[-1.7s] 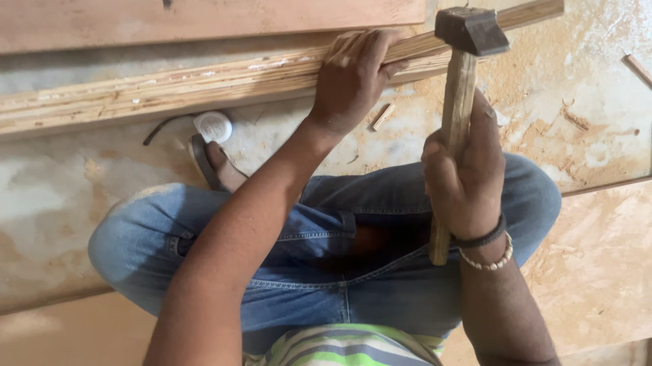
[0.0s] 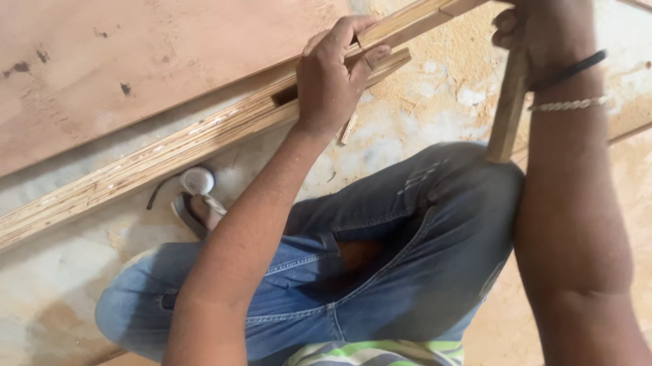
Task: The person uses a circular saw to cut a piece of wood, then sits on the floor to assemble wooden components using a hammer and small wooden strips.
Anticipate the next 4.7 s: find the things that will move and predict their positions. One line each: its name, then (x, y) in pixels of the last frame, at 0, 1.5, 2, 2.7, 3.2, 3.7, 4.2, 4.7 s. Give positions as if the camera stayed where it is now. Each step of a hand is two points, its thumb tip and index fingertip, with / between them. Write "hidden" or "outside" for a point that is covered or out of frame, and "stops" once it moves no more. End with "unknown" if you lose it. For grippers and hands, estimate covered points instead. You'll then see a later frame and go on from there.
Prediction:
wooden-handled hammer: hidden (556, 117) (650, 175) (602, 3) outside outside outside outside
small plywood block with white laminate face: (428, 15) (435, 6) (437, 11) hidden hidden hidden outside outside
left hand: (390, 49)/(373, 23) (460, 22)/(443, 4) (465, 22)/(443, 12) (478, 25)/(463, 21) unknown

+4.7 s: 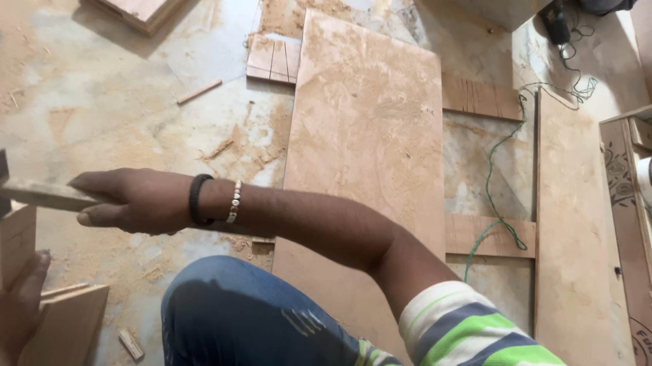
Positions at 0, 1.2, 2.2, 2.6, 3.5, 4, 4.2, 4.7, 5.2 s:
wooden-handled hammer: (59, 197) (503, 130) (106, 211) (102, 207) (115, 279) (60, 264) (13, 356) outside outside
small plywood block with white laminate face: (16, 244) (23, 232) (34, 253) (38, 245) (43, 249) (47, 239) stops
long layered plywood panel with slotted end: (69, 327) (69, 327) (69, 327) (69, 327) (69, 327) outside outside outside outside
left hand: (43, 269)/(34, 260) (55, 256)/(13, 260) (51, 281)/(20, 280) (60, 274)/(18, 274) (53, 299)/(11, 299) (80, 332)/outside (74, 323)/(27, 329) (52, 296)/(57, 305) (79, 307)/(34, 324)
right hand: (75, 215)/(70, 193) (491, 83)/(482, 87) (120, 197)/(111, 196) (128, 201)/(117, 199) (167, 304)/(156, 294) (178, 225)/(160, 198) (148, 271)/(129, 246) (91, 300)/(78, 283) (69, 292)/(57, 272)

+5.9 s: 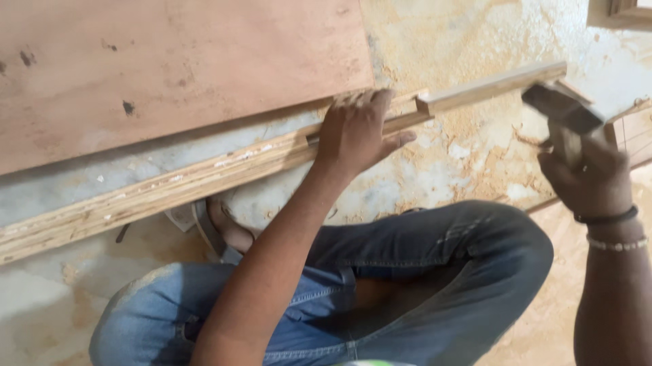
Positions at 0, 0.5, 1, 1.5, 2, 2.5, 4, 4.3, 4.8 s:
wooden-handled hammer: (568, 140) (469, 162) (469, 162) (469, 162) hidden hidden (486, 150) (549, 149) (492, 143)
small plywood block with white laminate face: (491, 86) (491, 86) (548, 118) (578, 190) (486, 208) (517, 224) (460, 106) (459, 105) (451, 108)
long layered plywood panel with slotted end: (188, 185) (204, 193) (196, 192) (164, 175) stops
left hand: (411, 140)/(386, 98) (414, 145)/(386, 111) (417, 141)/(395, 96) (498, 254)/(471, 200) (422, 231)/(402, 210) (460, 261)/(441, 214) (432, 126)/(438, 107) (434, 124)/(435, 105) (426, 125)/(432, 105)
right hand: (540, 157)/(551, 147) (567, 94)/(517, 87) (578, 79)/(537, 81) outside/(650, 105) (577, 185)/(545, 143) (598, 182)/(586, 145) (510, 181)/(526, 155) (526, 179)/(534, 159) (510, 178)/(512, 168)

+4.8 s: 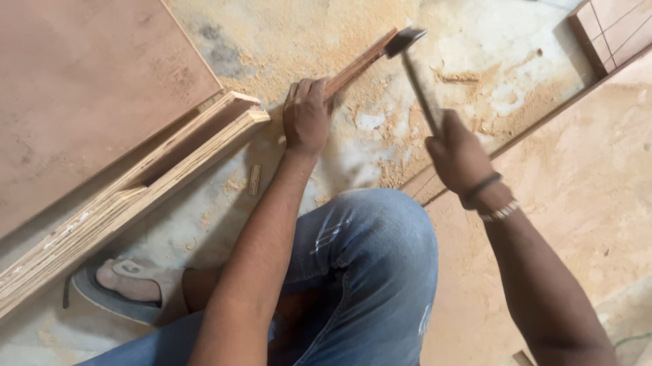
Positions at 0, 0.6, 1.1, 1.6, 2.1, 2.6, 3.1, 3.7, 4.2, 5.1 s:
wooden-handled hammer: (423, 91) (453, 63) (522, 173) (534, 228) (538, 234) (537, 235) (540, 240) (539, 239) (551, 249) (551, 249)
small plywood block with white laminate face: (351, 69) (356, 61) (353, 86) (354, 76) (423, 103) (516, 120) outside outside (522, 142) (454, 156)
left hand: (331, 97)/(325, 74) (333, 97)/(326, 75) (342, 120)/(342, 108) (342, 90)/(346, 86) (412, 121)/(409, 109) (510, 138)/(486, 125) outside outside (496, 169)/(500, 152) (459, 160)/(449, 144)
right hand: (434, 137)/(436, 123) (440, 120)/(441, 111) (508, 209)/(525, 200) (517, 266)/(547, 258) (517, 281)/(539, 277) (518, 282)/(539, 278) (522, 285)/(542, 281) (521, 282)/(536, 278) (598, 198)/(602, 172) (513, 135)/(496, 116)

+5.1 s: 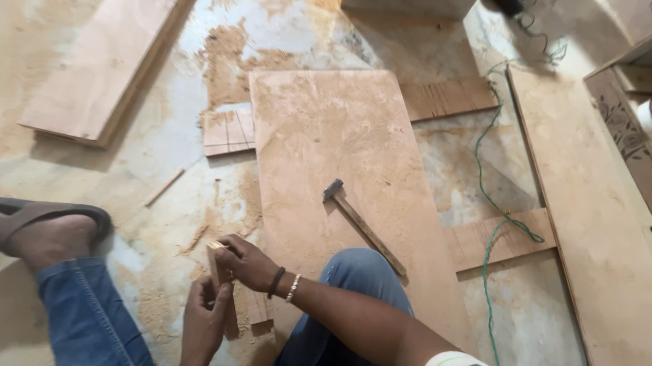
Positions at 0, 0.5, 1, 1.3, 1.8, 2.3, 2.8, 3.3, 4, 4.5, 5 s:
small plywood block with white laminate face: (222, 288) (226, 280) (225, 285) (219, 279) (231, 249) (235, 255) (233, 252) (238, 258) (227, 260) (220, 258) (214, 264)
left hand: (227, 285)/(222, 279) (226, 275)/(220, 274) (225, 277)/(225, 271) (224, 274)/(216, 273) (245, 246)/(231, 253) (256, 255)/(230, 256) (244, 251)/(232, 249) (232, 248)/(240, 243) (224, 254)/(225, 249) (230, 254)/(218, 251) (208, 261)/(211, 248)
right hand: (216, 251)/(215, 244) (217, 237)/(221, 241) (218, 239)/(223, 252) (219, 234)/(219, 249) (240, 218)/(230, 235) (248, 224)/(236, 239) (238, 226)/(233, 228) (246, 219)/(243, 231) (227, 243)/(221, 234) (231, 241)/(227, 256) (232, 238)/(228, 227)

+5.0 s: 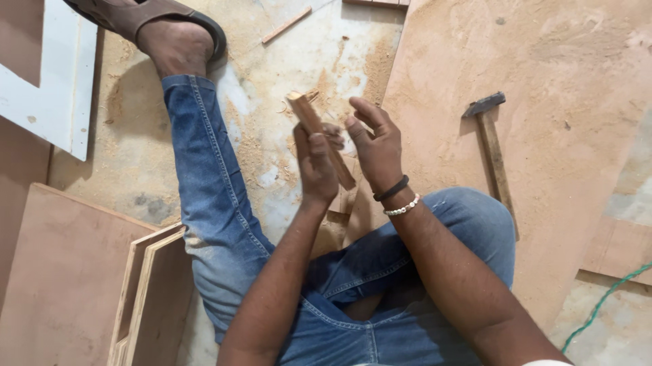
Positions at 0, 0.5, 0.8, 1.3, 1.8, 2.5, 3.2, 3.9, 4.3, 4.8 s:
small plywood block with white laminate face: (321, 140) (311, 124) (303, 125) (313, 134) (308, 125) (303, 131) (325, 191) (492, 62) (513, 51) (490, 72)
left hand: (317, 135)/(322, 120) (322, 128)/(315, 127) (319, 131)/(308, 130) (306, 127)/(307, 113) (311, 131)/(311, 120) (324, 135)/(310, 139) (342, 191)/(320, 182) (492, 87)/(494, 42) (516, 59)/(522, 31) (491, 79)/(491, 64)
right hand: (349, 121)/(349, 104) (340, 132)/(334, 132) (336, 127)/(328, 131) (404, 133)/(389, 117) (331, 145)/(326, 137) (337, 139)/(328, 137) (363, 199)/(354, 188) (516, 281)/(562, 279) (521, 283)/(569, 284) (531, 280)/(572, 280)

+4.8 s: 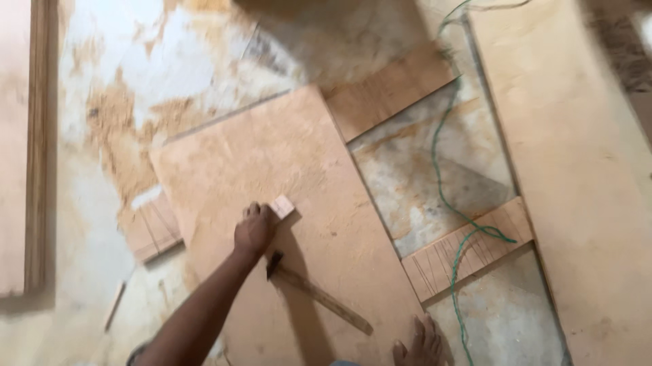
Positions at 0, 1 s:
small plywood block with white laminate face: (273, 213) outside

